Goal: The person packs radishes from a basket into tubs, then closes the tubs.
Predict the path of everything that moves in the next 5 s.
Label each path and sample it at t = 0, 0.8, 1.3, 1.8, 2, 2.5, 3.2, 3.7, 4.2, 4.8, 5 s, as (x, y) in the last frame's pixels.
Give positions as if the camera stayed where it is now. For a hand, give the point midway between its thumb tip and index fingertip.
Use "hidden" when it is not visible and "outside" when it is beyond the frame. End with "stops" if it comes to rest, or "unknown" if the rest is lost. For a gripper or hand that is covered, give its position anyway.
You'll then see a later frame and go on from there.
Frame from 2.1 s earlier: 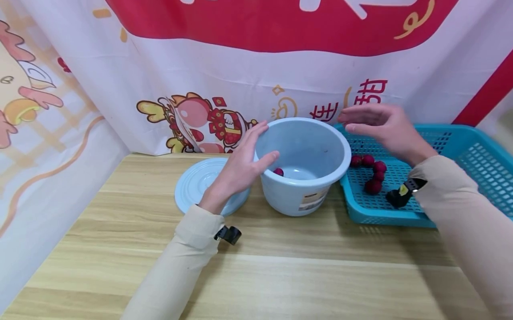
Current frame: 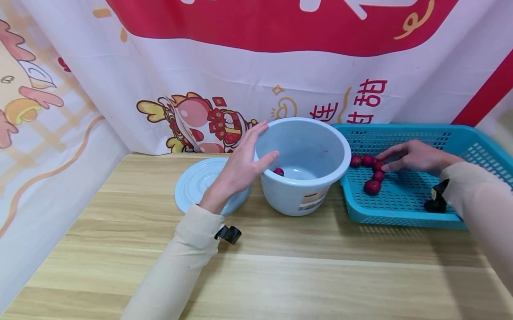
small red radish: (379, 165) (379, 164) (379, 147) (363, 126) (354, 118) (324, 117) (301, 131) (299, 136) stops
right hand: (374, 162) (375, 161) (374, 145) (360, 121) (353, 114) (322, 115) (298, 130) (297, 135) stops

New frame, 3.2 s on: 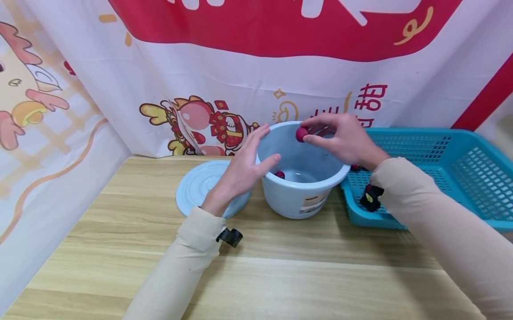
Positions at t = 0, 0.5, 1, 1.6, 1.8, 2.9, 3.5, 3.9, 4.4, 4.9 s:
small red radish: (302, 134) (300, 139) (301, 141) (301, 142) (300, 142) (301, 179) stops
right hand: (299, 133) (298, 138) (298, 140) (297, 142) (297, 142) (298, 141) (333, 125) (363, 134) (374, 152) (374, 166)

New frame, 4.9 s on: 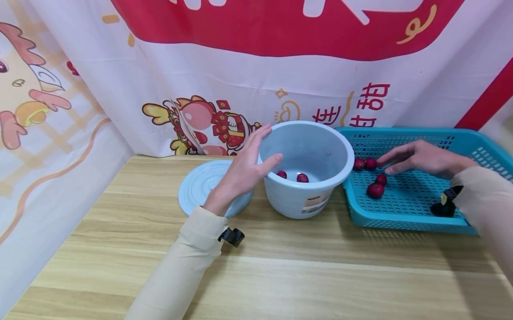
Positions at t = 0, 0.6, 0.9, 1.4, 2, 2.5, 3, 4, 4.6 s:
small red radish: (382, 180) (381, 179) (381, 178) (382, 175) (383, 148) (367, 128) (340, 123) (302, 139) (301, 145)
right hand: (377, 166) (376, 175) (375, 176) (375, 172) (377, 147) (363, 124) (338, 119) (300, 138) (300, 144)

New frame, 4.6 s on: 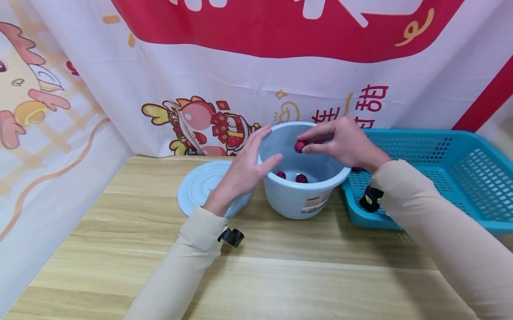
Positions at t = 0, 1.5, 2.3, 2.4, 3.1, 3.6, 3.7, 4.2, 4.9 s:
right hand: (299, 144) (297, 147) (298, 146) (298, 146) (336, 127) (364, 144) (367, 149) (370, 168) (368, 181)

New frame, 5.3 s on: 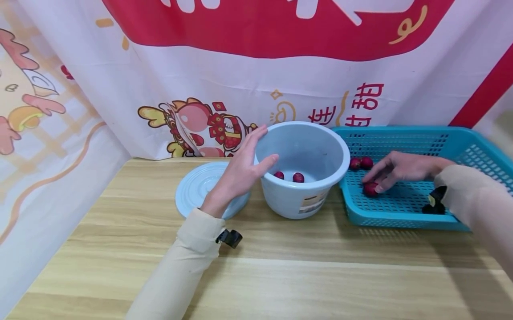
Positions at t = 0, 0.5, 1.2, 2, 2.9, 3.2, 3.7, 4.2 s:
large red radish: (370, 188) (371, 188) (365, 163) (352, 124) (310, 125) (303, 129) (300, 134) (300, 136)
right hand: (362, 184) (364, 184) (359, 161) (348, 122) (308, 121) (299, 126) (295, 133) (296, 135)

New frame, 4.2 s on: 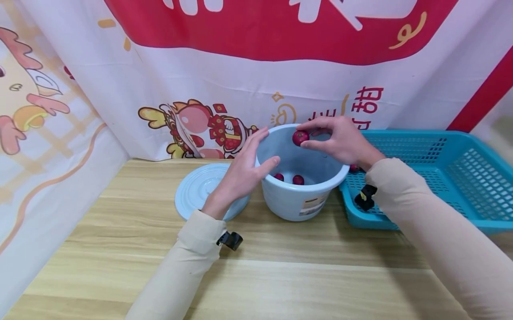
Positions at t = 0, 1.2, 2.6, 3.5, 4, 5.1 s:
large red radish: (301, 138) (291, 177) stops
right hand: (296, 137) (297, 141) (340, 125) (361, 151) (362, 158) (360, 166)

